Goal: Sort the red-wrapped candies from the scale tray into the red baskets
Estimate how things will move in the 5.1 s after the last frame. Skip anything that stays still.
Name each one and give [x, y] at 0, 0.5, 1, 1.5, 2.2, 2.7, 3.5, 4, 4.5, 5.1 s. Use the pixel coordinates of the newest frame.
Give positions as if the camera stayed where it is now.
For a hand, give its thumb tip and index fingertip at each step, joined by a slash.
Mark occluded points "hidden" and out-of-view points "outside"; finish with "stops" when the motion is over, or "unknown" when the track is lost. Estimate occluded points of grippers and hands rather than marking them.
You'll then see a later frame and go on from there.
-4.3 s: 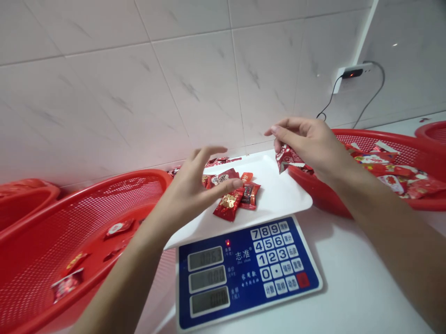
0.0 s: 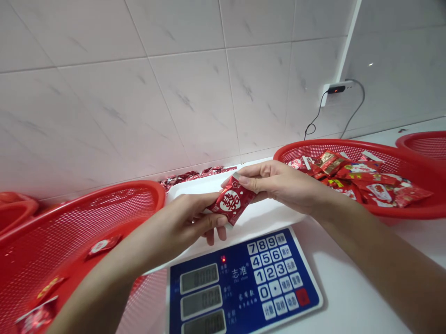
red candy with white round emblem: [231, 200] [224, 188] [230, 189] [230, 192] [228, 192] [234, 194] [226, 189] [225, 199] [225, 207] [225, 207]
large orange-red candy packet: hidden hidden hidden hidden hidden hidden hidden hidden [299, 174] [284, 128]
left hand: [229, 216]/[229, 225] [222, 198]/[221, 205] [226, 194]/[223, 200] [223, 194]/[218, 206] [231, 188]/[229, 190] [229, 195]/[230, 190] [226, 195]/[219, 190] [220, 200]/[216, 197] [217, 188]/[215, 190] [219, 174]/[218, 174]
right hand: [225, 182]/[219, 186] [227, 180]/[230, 183] [238, 189]/[228, 189] [241, 190]/[226, 189] [225, 185]/[232, 188] [229, 190]/[231, 180] [244, 177]/[238, 173] [304, 183]/[291, 169] [303, 172]/[291, 172] [280, 124]/[275, 119]

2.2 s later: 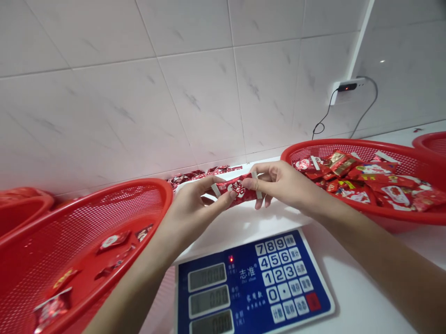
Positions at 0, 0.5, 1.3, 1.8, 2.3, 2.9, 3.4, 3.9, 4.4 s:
red candy with white round emblem: [237, 191] [243, 193] [235, 188] [233, 199] [234, 207] stops
large orange-red candy packet: hidden hidden hidden hidden [308, 175] [294, 127] [236, 188] [231, 182] [238, 188]
red candy with white round emblem: hidden hidden hidden hidden hidden [309, 105] [242, 173] [253, 187] [263, 201]
left hand: [239, 187]/[237, 190] [237, 194]/[238, 190] [234, 194]/[226, 190] [227, 200]/[223, 197] [224, 187]/[222, 190] [228, 173]/[226, 173] [238, 190]/[224, 187] [210, 182]/[223, 191] [228, 176]/[223, 183]
right hand: [233, 185]/[239, 187] [238, 190]/[238, 180] [252, 177]/[245, 173] [312, 184]/[299, 170] [311, 172]/[298, 172] [290, 123]/[285, 118] [228, 177]/[230, 175] [236, 174]/[239, 187] [235, 195]/[236, 191]

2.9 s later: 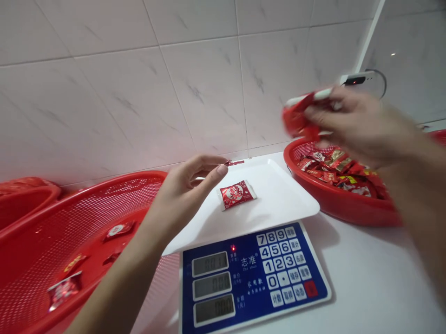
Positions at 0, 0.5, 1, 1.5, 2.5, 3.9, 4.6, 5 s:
large orange-red candy packet: [298, 121] [239, 180] [234, 174] [241, 180] [238, 183] [234, 174] [239, 181] [239, 180]
red candy with white round emblem: [315, 98] [245, 166] [255, 180] [265, 193] [273, 198] [266, 189] [271, 193] [271, 193]
left hand: [232, 165]/[229, 166] [240, 182]/[227, 180] [213, 174]/[226, 183] [231, 168]/[225, 176] [230, 174]/[220, 181] [230, 175]/[203, 155] [226, 174]/[210, 166] [225, 179]/[211, 167]
right hand: [294, 117]/[289, 112] [231, 169]/[233, 168] [240, 166]/[242, 180] [238, 188]/[238, 184] [248, 195]/[245, 192] [249, 165]/[235, 178] [242, 183]/[249, 192] [244, 181]/[248, 190]

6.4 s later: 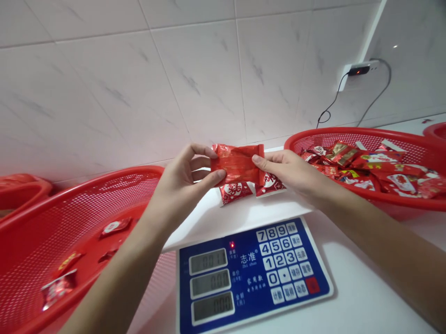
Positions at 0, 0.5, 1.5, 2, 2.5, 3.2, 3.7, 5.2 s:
large orange-red candy packet: [238, 164] [218, 152] hidden hidden hidden hidden hidden hidden
red candy with white round emblem: [270, 182] [264, 163] [233, 179] [236, 181] [236, 181] [238, 181] [231, 175] [238, 171]
left hand: [230, 167]/[215, 159] [213, 161]/[203, 159] [226, 172]/[225, 167] [226, 175]/[225, 171] [227, 174]/[225, 170] [229, 174]/[225, 172] [224, 167]/[218, 161] [233, 172]/[225, 186]
right hand: [242, 156]/[244, 173] [260, 154]/[249, 138] [242, 171]/[233, 161] [245, 173]/[234, 166] [247, 174]/[236, 167] [247, 174]/[238, 167] [239, 176]/[228, 164] [236, 167]/[235, 163]

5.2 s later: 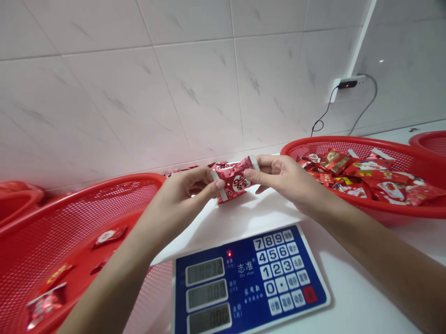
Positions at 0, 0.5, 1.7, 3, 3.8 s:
right hand: [233, 177]/[232, 173] [235, 178]/[234, 174] [234, 183]/[235, 177] [233, 177]/[237, 183] [232, 181]/[235, 180]

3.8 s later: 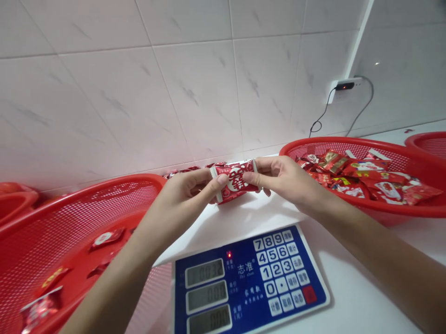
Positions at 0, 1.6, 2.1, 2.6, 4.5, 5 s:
red candy with white round emblem: [236, 181] [211, 169] [212, 171] [218, 175] [218, 177] [215, 174]
dark red candy with white label: hidden hidden hidden hidden [340, 127] [267, 165]
left hand: [236, 179]/[225, 199] [215, 171]/[210, 172] [218, 172]/[213, 169] [221, 176]/[217, 177] [218, 178]/[216, 179] [219, 174]/[216, 173]
right hand: [232, 182]/[235, 181] [291, 138]/[282, 134] [312, 182]/[309, 180] [321, 188]/[300, 177] [332, 124]/[332, 125] [243, 172]/[253, 162]

